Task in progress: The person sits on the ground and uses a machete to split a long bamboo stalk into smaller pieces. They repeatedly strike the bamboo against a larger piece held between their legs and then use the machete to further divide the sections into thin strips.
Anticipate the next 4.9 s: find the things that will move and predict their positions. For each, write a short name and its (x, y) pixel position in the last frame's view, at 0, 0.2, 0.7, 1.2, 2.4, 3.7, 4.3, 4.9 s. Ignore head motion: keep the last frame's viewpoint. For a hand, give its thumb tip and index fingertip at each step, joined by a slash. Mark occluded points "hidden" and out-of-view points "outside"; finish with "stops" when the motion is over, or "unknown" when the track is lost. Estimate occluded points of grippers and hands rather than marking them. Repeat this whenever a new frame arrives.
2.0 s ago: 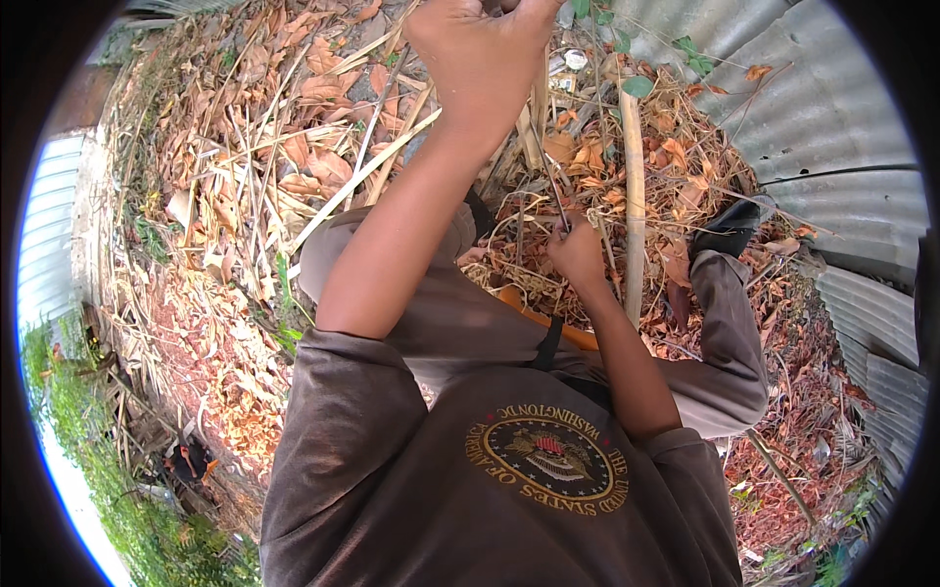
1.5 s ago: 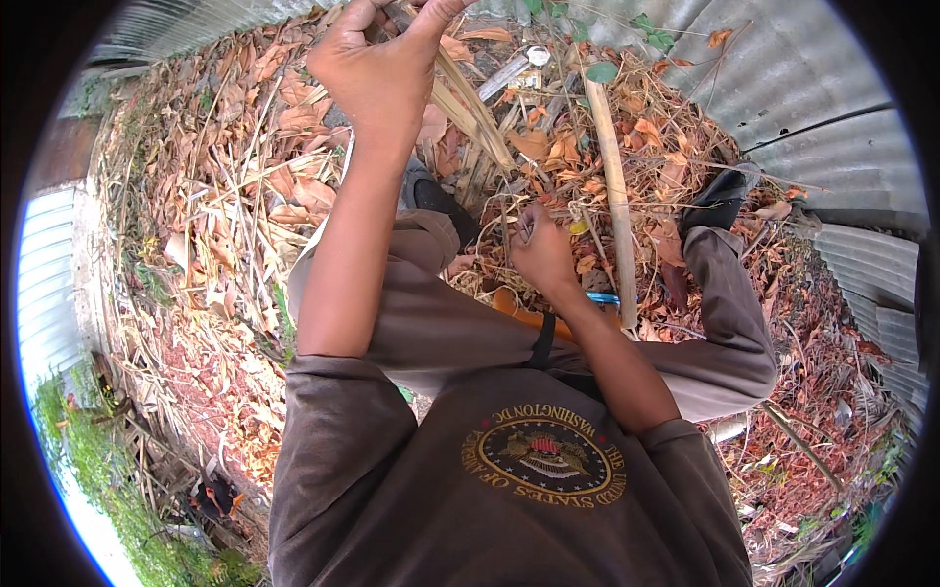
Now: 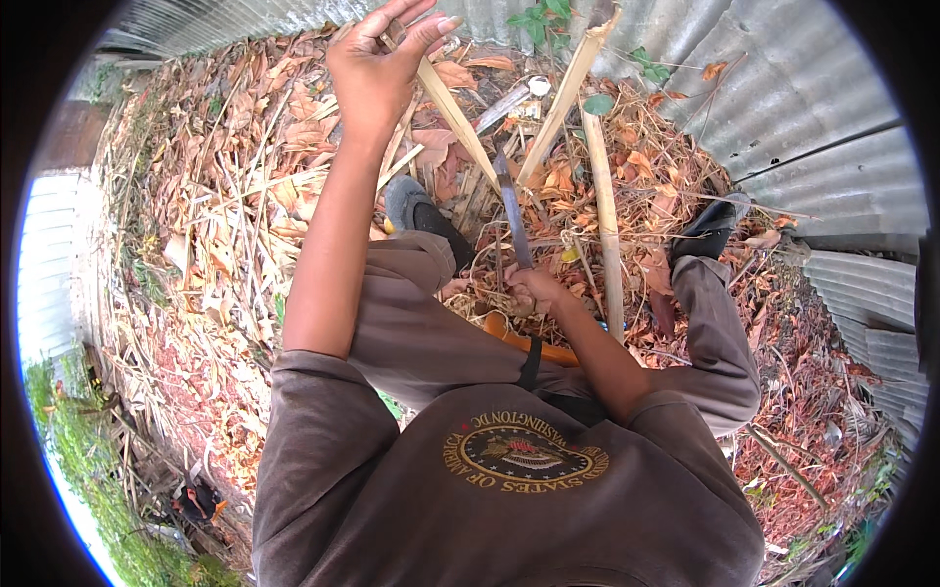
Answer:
machete: (513, 217) (522, 241) (533, 266) (609, 304) (620, 318) (615, 306) (617, 303) (645, 313)
thin bamboo strip: (454, 116) (454, 125) (448, 129) (280, 166) (384, 176) stops
thin bamboo strip: (566, 95) (566, 95) (566, 95) (566, 95) (566, 95) (375, 193) (385, 194) (394, 168)
left hand: (441, 22)/outside (437, 41)/(415, 10) (414, 32)/(407, 13) (55, 230)/(55, 211) (431, 120)/(422, 106) (353, 218)/(340, 193) (402, 203)/(394, 176) (385, 188)/(356, 171)
right hand: (515, 276)/(515, 277) (524, 268)/(529, 270) (534, 282)/(540, 286) (605, 340)/(609, 330) (626, 341)/(629, 336) (626, 340)/(630, 334) (631, 348)/(634, 344) (631, 340)/(637, 336)

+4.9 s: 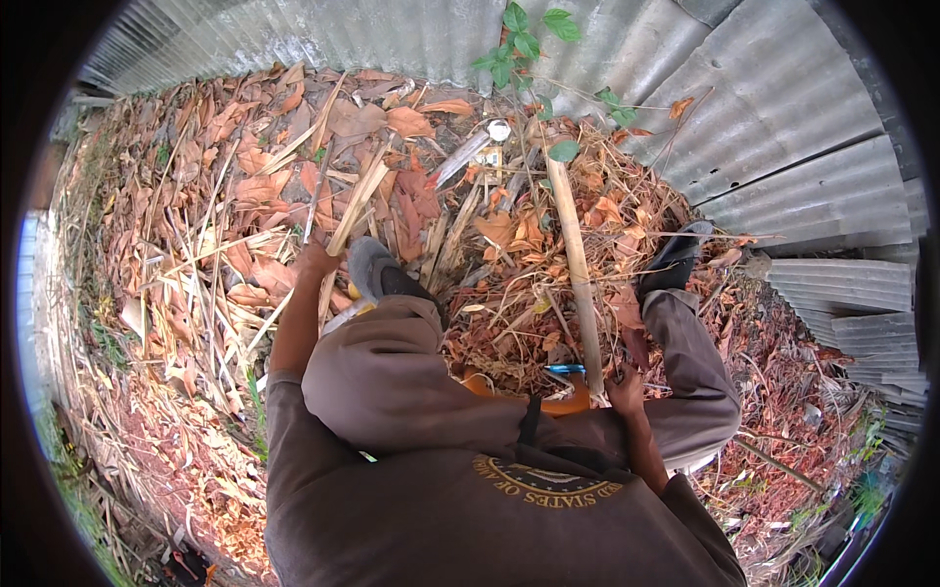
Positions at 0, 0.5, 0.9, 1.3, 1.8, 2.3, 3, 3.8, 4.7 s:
machete: (620, 349) (675, 311) (680, 317) (675, 309) (680, 301) (678, 309) (565, 177) (615, 176) (572, 187)
thick bamboo stalk: (577, 264) (577, 264) (567, 263) (601, 222) (637, 209) (526, 326) (521, 136) (515, 150) (517, 152)
left hand: (342, 252)/(310, 234) (547, 228)/(518, 213) (573, 228)/(548, 225) (612, 215)/(588, 193) (633, 167)/(600, 122) (576, 252)/(544, 242) (556, 127)/(536, 105) (551, 131)/(526, 106) (545, 138)/(528, 112)
right hand: (610, 377)/(615, 372) (632, 356)/(634, 355) (635, 356)/(639, 356) (631, 350)/(637, 352) (637, 342)/(641, 344) (639, 350)/(644, 350) (567, 344)/(576, 311) (620, 371)/(635, 327) (595, 340)/(598, 309)

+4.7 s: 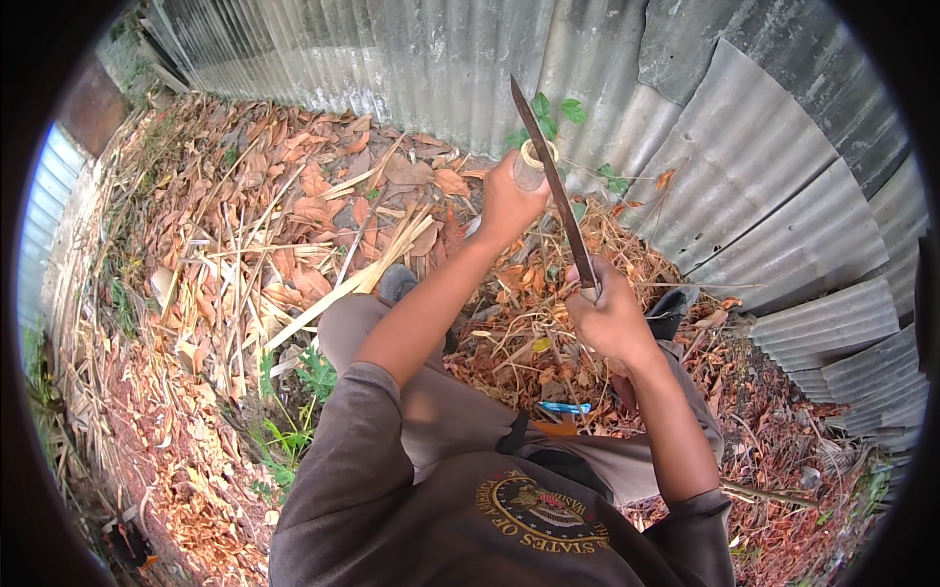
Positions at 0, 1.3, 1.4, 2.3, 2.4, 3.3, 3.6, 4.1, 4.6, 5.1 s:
machete: (558, 191) (574, 196) (578, 190) (594, 160) (548, 192) (588, 214) (617, 214) (636, 187) (570, 223) (579, 227)
thick bamboo stalk: (529, 172) (529, 201) (537, 199) (526, 189) (527, 193) (534, 203) (534, 199) (530, 199) (534, 208) (537, 207)
left hand: (549, 174)/(540, 157) (471, 18)/outside (470, 96)/(482, 78) (486, 181)/(517, 193) (488, 180)/(521, 192) (507, 189)/(523, 198) (497, 188)/(521, 196) (495, 189)/(522, 206) (507, 197)/(520, 206) (501, 185)/(516, 183)
right hand: (572, 297)/(575, 278) (582, 291)/(582, 279) (582, 288)/(582, 276) (584, 309)/(594, 271) (567, 298)/(575, 269) (613, 321)/(610, 300) (622, 319)/(614, 294) (633, 317)/(637, 288) (577, 336)/(577, 326) (582, 337)/(581, 328)

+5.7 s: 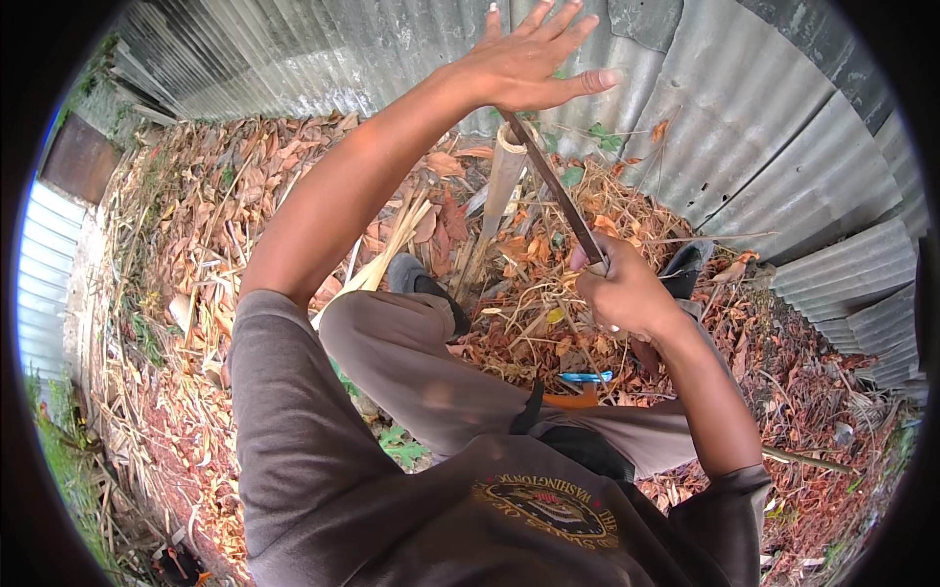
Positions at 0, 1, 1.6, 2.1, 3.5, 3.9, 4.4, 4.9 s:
machete: (555, 186) (508, 204) (526, 87) (476, 80) (531, 71) (516, 112) (508, 101) (469, 110)
thick bamboo stalk: (502, 179) (466, 194) (480, 152) (444, 138) (488, 137) (481, 144) (476, 135) (447, 140)
left hand: (614, 77)/(588, 8) (525, 103)/(525, 62) (443, 73)/(435, 53) (376, 78)/(370, 84) (440, 67)/(435, 62) (441, 113)/(439, 100) (430, 98)/(423, 98) (390, 115)/(388, 100)
right hand: (579, 279)/(580, 275) (539, 299)/(537, 279) (601, 140)/(598, 119) (568, 108)/(567, 106) (616, 107)/(611, 101) (608, 124)/(607, 121) (586, 119)/(580, 108) (552, 135)/(547, 139)

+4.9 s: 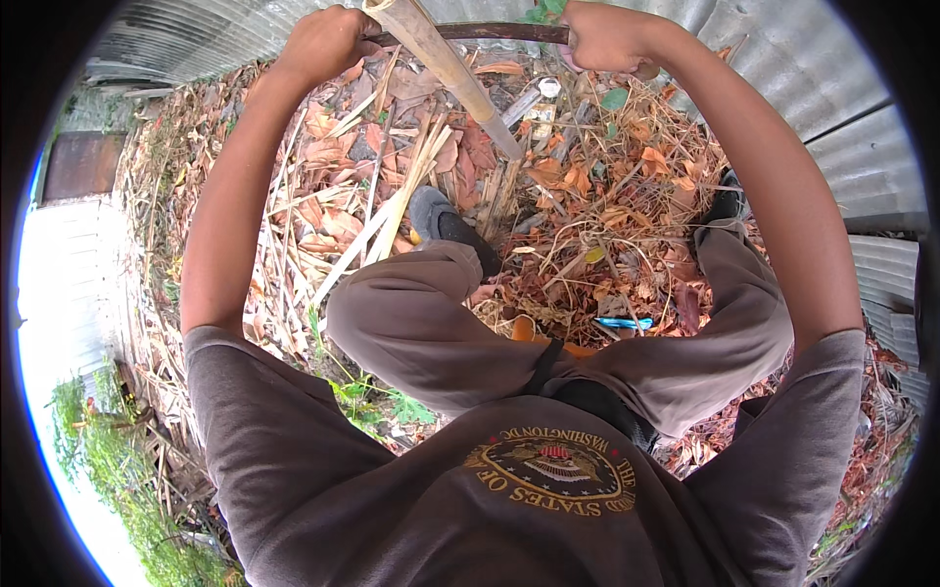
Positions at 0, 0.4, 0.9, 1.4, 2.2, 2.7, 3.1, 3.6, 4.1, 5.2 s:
machete: (477, 31) (474, 64) (471, 21) (477, 86) (507, 145) (529, 177) (523, 169) (502, 161) (544, 204) (627, 122)
thick bamboo stalk: (452, 70) (441, 85) (456, 64) (433, 80) (443, 110) (429, 109) (412, 108) (399, 113) (372, 116) (518, 111)
split bamboo half: hidden hidden hidden hidden (446, 85) (437, 84) (593, 298) stops
left hand: (376, 49)/(371, 31) (386, 72)/(376, 70) (398, 48)/(383, 29) outside/(378, 4) (456, 51)/(420, 49) (451, 59)/(417, 58) (418, 62)/(392, 41) (395, 78)/(370, 47) (282, 67)/(282, 49) (396, 54)/(531, 41)
right hand: (592, 60)/(585, 63) (564, 74)/(558, 62) (555, 30)/(557, 25) (530, 133)/(538, 123) (532, 196)/(538, 179) (545, 210)/(555, 199) (535, 218)/(535, 217) (526, 201)/(534, 189) (561, 243)/(563, 243) (639, 311)/(663, 280)

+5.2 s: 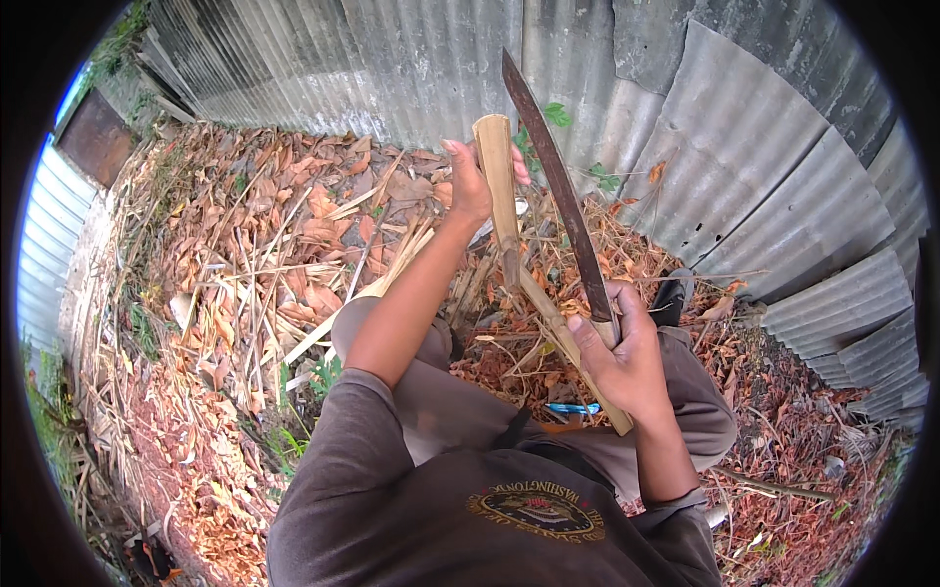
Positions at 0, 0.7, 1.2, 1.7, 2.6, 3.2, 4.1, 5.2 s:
machete: (566, 198) (549, 173) (565, 159) (508, 192) (548, 168) (488, 194) (496, 205) (519, 233)
thick bamboo stalk: (501, 198) (483, 206) (486, 209) (477, 210) (475, 212) (478, 215) (479, 218) (479, 227)
left hand: (437, 145)/(514, 154) (458, 149)/(503, 175) (458, 158)/(505, 176) (444, 158)/(494, 181) (442, 161)/(493, 183) (446, 165)/(493, 182) (429, 170)/(449, 161) (456, 202)/(461, 153)
right hand: (578, 320)/(593, 301) (540, 293)/(556, 272) (542, 274)/(563, 247) (525, 283)/(539, 257) (525, 278)/(540, 237) (518, 285)/(518, 255) (512, 296)/(507, 279) (559, 291)/(559, 280)

